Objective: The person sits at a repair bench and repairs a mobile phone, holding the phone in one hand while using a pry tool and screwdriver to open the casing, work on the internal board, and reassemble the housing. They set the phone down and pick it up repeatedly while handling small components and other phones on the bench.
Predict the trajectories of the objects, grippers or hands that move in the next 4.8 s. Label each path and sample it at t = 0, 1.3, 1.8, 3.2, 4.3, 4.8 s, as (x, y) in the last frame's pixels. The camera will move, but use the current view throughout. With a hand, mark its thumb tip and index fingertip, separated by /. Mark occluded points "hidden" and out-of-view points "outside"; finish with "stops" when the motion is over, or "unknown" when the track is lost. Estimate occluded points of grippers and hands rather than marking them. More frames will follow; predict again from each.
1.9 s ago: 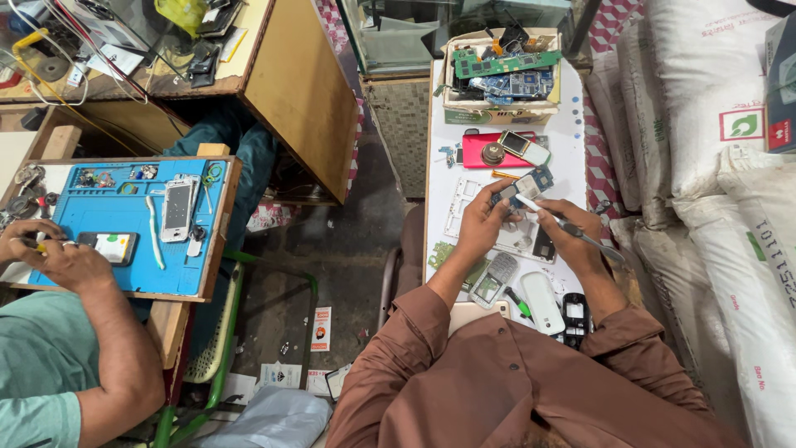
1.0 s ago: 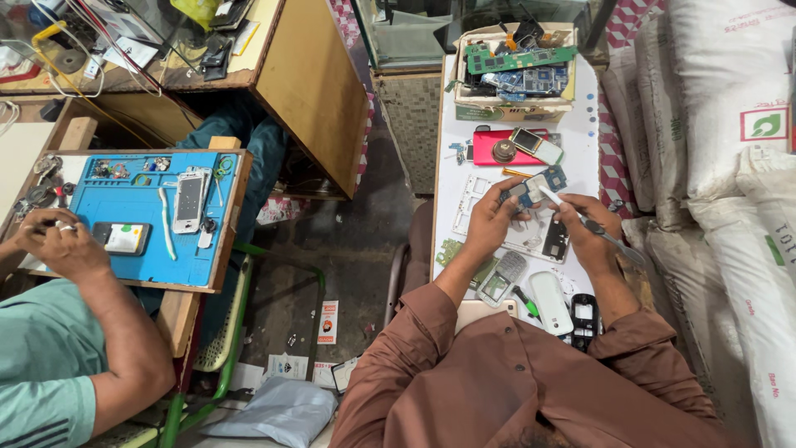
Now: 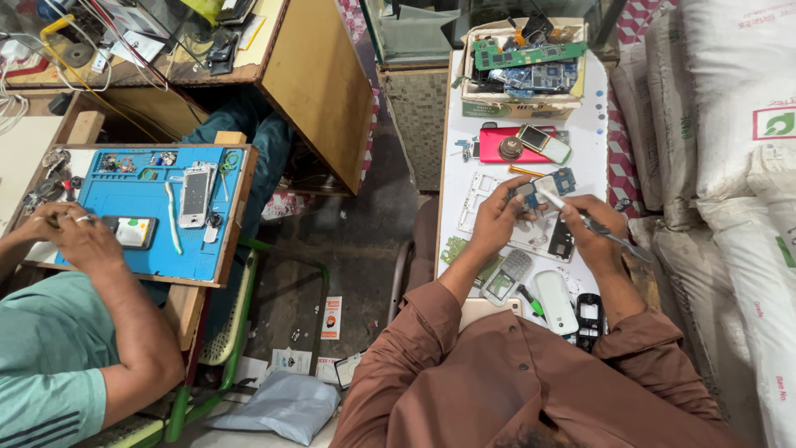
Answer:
grey and white toothbrush: (593, 225) (588, 224) (579, 233) (572, 238) stops
right hand: (564, 207)/(562, 200) (561, 207)/(560, 201) (552, 217)/(551, 212) (546, 219)/(544, 211) (544, 223)/(538, 219) (545, 221)/(541, 218)

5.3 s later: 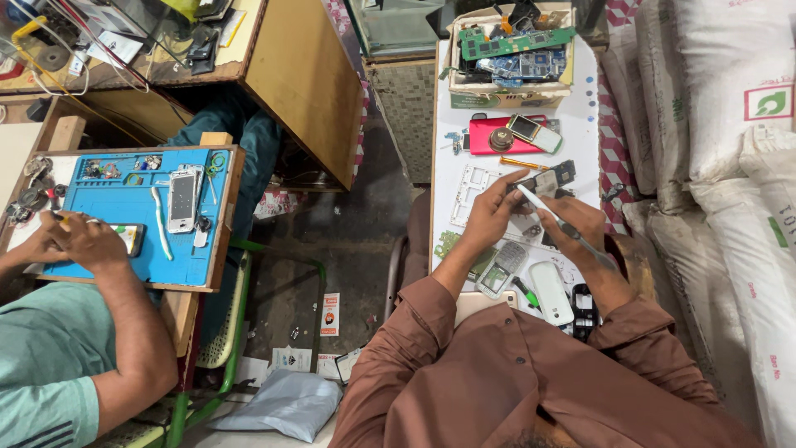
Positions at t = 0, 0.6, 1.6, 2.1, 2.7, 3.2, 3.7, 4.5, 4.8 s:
right hand: (541, 207)/(543, 198) (545, 208)/(547, 199) (544, 209)/(544, 205) (550, 203)/(551, 205) (542, 211)/(544, 207) (538, 215)/(540, 215) (545, 208)/(547, 212) stops

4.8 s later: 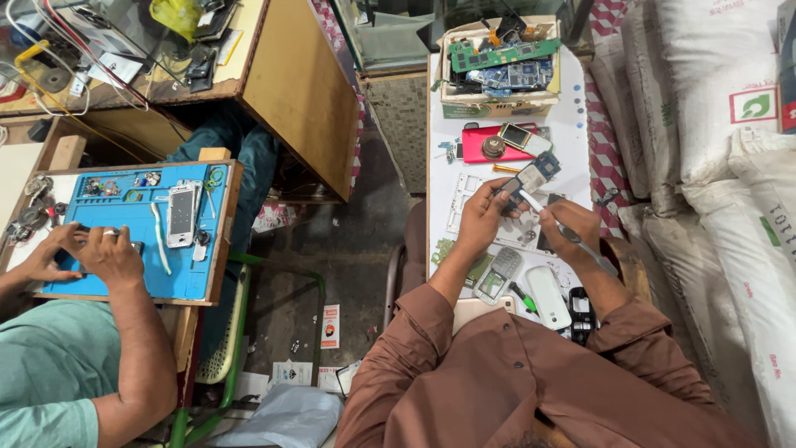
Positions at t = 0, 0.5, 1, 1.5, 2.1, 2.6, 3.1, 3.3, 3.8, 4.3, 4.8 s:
blue phone circuit board: (531, 177) (532, 177) (535, 179) (537, 181) (537, 181) (534, 181) (535, 180) (534, 181) (530, 193) (522, 190) (521, 185)
grey and white toothbrush: (566, 231) (561, 234) (557, 241) (567, 231) (568, 230) (567, 230) (578, 227) (575, 229) (564, 246) (572, 243) (624, 239)
left hand: (507, 192)/(514, 181) (508, 192)/(514, 181) (512, 193)/(520, 183) (511, 193)/(520, 183) (512, 194)/(521, 182) (510, 194)/(519, 184) (510, 193)/(518, 183) (508, 195)/(516, 184) (503, 205)/(510, 195) (497, 203)/(504, 194) (495, 203)/(502, 191)
right hand: (540, 210)/(541, 218) (537, 216)/(541, 223) (531, 219)/(532, 225) (540, 210)/(541, 216) (545, 209)/(539, 204) (545, 208)/(542, 201) (556, 203)/(548, 198) (552, 206)/(546, 201) (546, 223)/(544, 217) (550, 218)/(547, 215) (608, 220)/(579, 225)

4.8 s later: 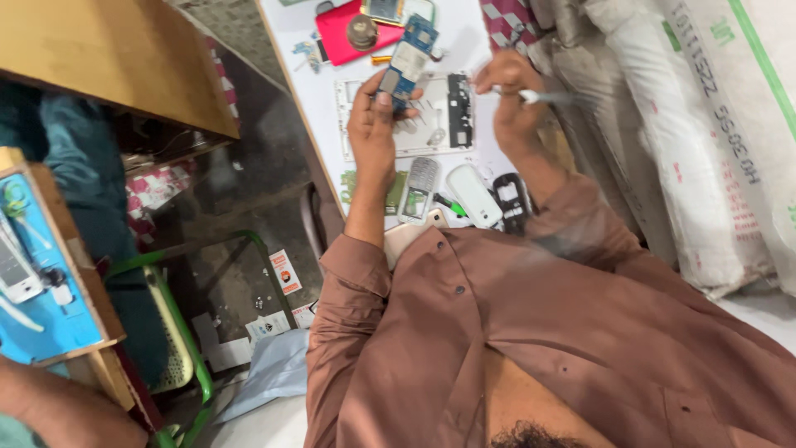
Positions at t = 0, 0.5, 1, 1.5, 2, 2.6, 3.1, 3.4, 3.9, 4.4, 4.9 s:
blue phone circuit board: (408, 60) (404, 42) (410, 40) (410, 39) (411, 40) (419, 45) (417, 36) (411, 39) (410, 48) (412, 55) (407, 49)
grey and white toothbrush: (535, 96) (457, 47) (444, 73) (460, 57) (469, 50) (454, 60) (449, 69) (443, 72) (442, 84) (438, 88) (444, 83)
left hand: (385, 94)/(390, 74) (379, 72)/(386, 51) (384, 68)/(390, 46) (382, 68)/(390, 46) (382, 67)/(390, 46) (397, 72)/(402, 48) (396, 75)/(399, 46) (384, 74)/(397, 47) (384, 74)/(398, 51) (383, 72)/(403, 57) (379, 75)/(404, 57)
right hand: (513, 80)/(484, 92) (450, 61)/(437, 29) (449, 73)/(417, 60) (453, 52)/(446, 47) (461, 51)/(451, 24) (453, 61)/(436, 38) (438, 71)/(430, 65) (440, 82)/(421, 67) (435, 93)/(411, 81) (432, 97)/(406, 89) (437, 93)/(414, 82)

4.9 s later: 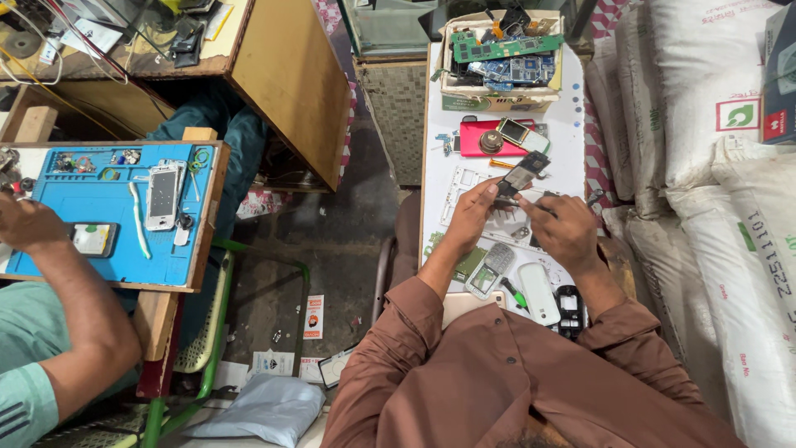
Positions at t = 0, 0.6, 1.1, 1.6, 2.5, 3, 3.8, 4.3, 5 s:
blue phone circuit board: (520, 175) (526, 180) (528, 183) (530, 179) (537, 185) (534, 187) (511, 171) (526, 178) (523, 180)
left hand: (492, 185)/(514, 181) (493, 183)/(514, 184) (500, 187)/(518, 188) (497, 185)/(514, 186) (508, 197)/(522, 190) (506, 196)/(517, 191) (486, 184)/(499, 175) (496, 188)/(512, 177) (497, 188)/(514, 176)

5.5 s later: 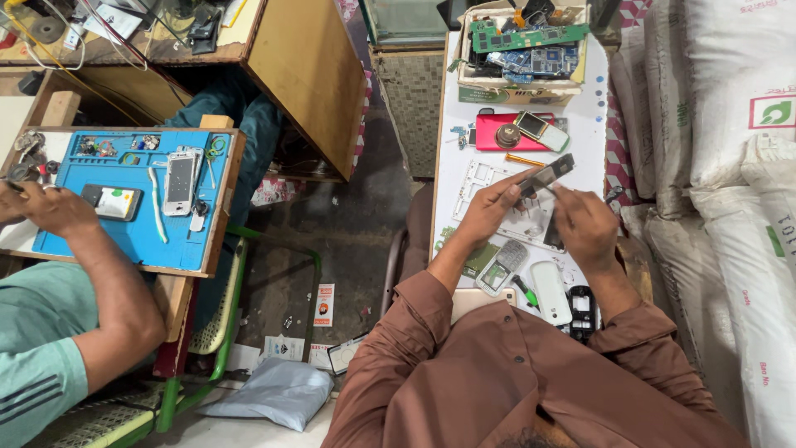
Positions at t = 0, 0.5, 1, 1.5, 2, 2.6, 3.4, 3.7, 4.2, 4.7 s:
blue phone circuit board: (545, 175) (540, 176) (535, 177) (523, 169) (526, 172) (530, 183) stops
grey and white toothbrush: (567, 198) (588, 196) (574, 200) (557, 203) (577, 201) (556, 212) (585, 196) (577, 200) (565, 209) (582, 201)
left hand: (519, 187)/(533, 172) (512, 182)/(531, 172) (503, 177)/(527, 170) (490, 174)/(512, 166) (502, 180)/(515, 167) (505, 190)/(518, 178) (507, 187)/(523, 179) (511, 189)/(525, 180) stops
right hand: (557, 200)/(557, 185) (581, 187)/(587, 171) (564, 195)/(565, 183) (547, 204)/(545, 195) (567, 194)/(567, 180) (552, 212)/(551, 200) (582, 193)/(588, 177) (568, 198)/(573, 183) (558, 204)/(560, 189) (570, 193)/(574, 179)

